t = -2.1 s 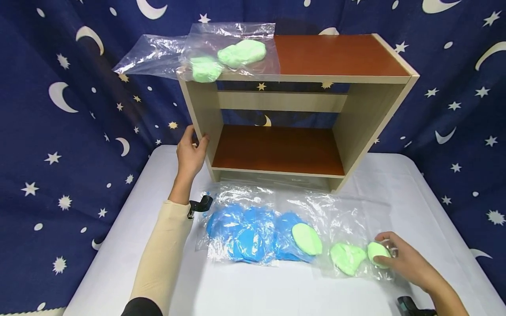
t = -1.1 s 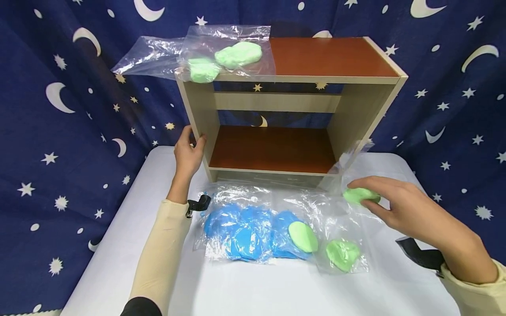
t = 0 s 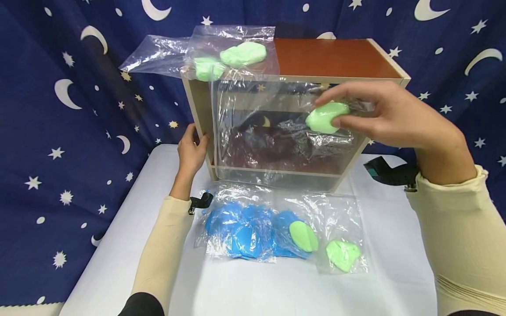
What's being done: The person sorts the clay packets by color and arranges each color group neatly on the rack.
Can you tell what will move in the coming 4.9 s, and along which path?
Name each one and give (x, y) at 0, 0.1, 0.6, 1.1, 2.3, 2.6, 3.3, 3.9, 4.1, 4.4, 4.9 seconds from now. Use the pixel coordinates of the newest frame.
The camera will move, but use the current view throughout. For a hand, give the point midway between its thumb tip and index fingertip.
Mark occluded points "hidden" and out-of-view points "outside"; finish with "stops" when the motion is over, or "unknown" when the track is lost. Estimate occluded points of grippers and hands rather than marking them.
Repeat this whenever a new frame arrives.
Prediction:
small green clay packet: (327, 118) (329, 104) (341, 58) (303, 37) (290, 62) stops
lumpy green clay packet: (343, 255) (343, 255) (343, 255) (343, 255) (343, 255) (343, 255) (343, 255) (343, 255) (338, 253) (341, 252) (343, 241)
right hand: (337, 116) (340, 100) (354, 51) (321, 36) (337, 92) (328, 177) (374, 236) (364, 238) (362, 237) (358, 235) (352, 235)

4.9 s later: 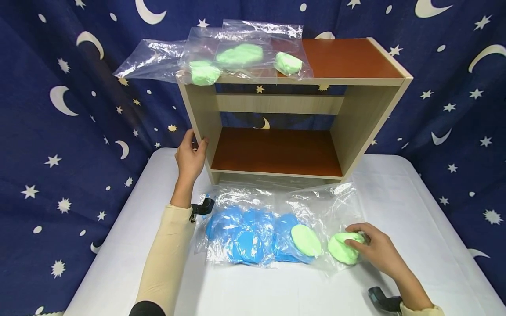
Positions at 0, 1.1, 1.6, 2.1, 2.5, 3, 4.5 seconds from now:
lumpy green clay packet: (345, 247) (340, 230) (332, 211) (318, 187) (306, 170) (301, 132) hidden
right hand: (355, 238) (350, 224) (340, 208) (327, 185) (315, 161) (313, 102) unknown

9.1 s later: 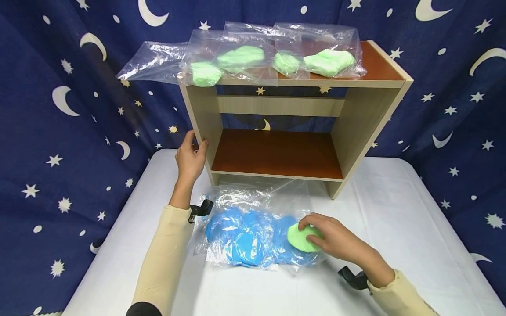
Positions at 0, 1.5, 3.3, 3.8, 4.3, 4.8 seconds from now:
flat oval green clay packet: (304, 237) (307, 188) (383, 66) (377, 65) (376, 62) (380, 67)
right hand: (312, 236) (313, 174) (402, 32) (364, 58) (361, 55) (369, 100)

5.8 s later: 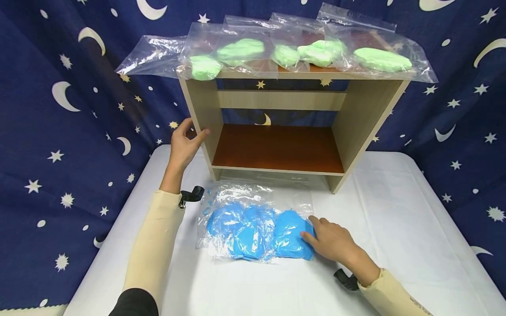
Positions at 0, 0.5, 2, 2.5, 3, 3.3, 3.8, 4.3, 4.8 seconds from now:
large blue clay packet: (293, 235) (292, 235) (295, 229) (307, 201) (280, 149) (265, 112) (248, 155) stops
right hand: (313, 226) (309, 224) (305, 220) (322, 193) (299, 137) (287, 108) (265, 144) (237, 156) (241, 153)

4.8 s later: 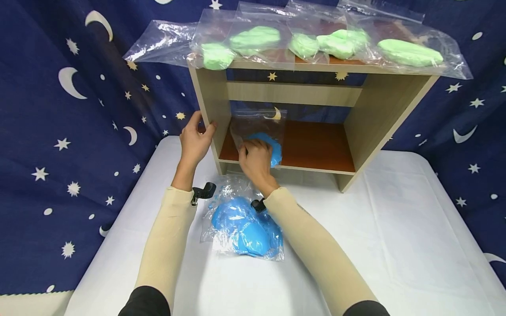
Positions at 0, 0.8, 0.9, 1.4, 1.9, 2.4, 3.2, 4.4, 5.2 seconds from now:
large blue clay packet: (261, 149) (241, 143) stops
small round blue clay packet: (255, 239) (255, 239) (255, 239) (255, 239) (255, 239) (255, 239) (251, 238) (268, 230) (288, 224)
right hand: (250, 149) (239, 141) (241, 145) (241, 148) (241, 149) (266, 171) (278, 211) (288, 202) (304, 210)

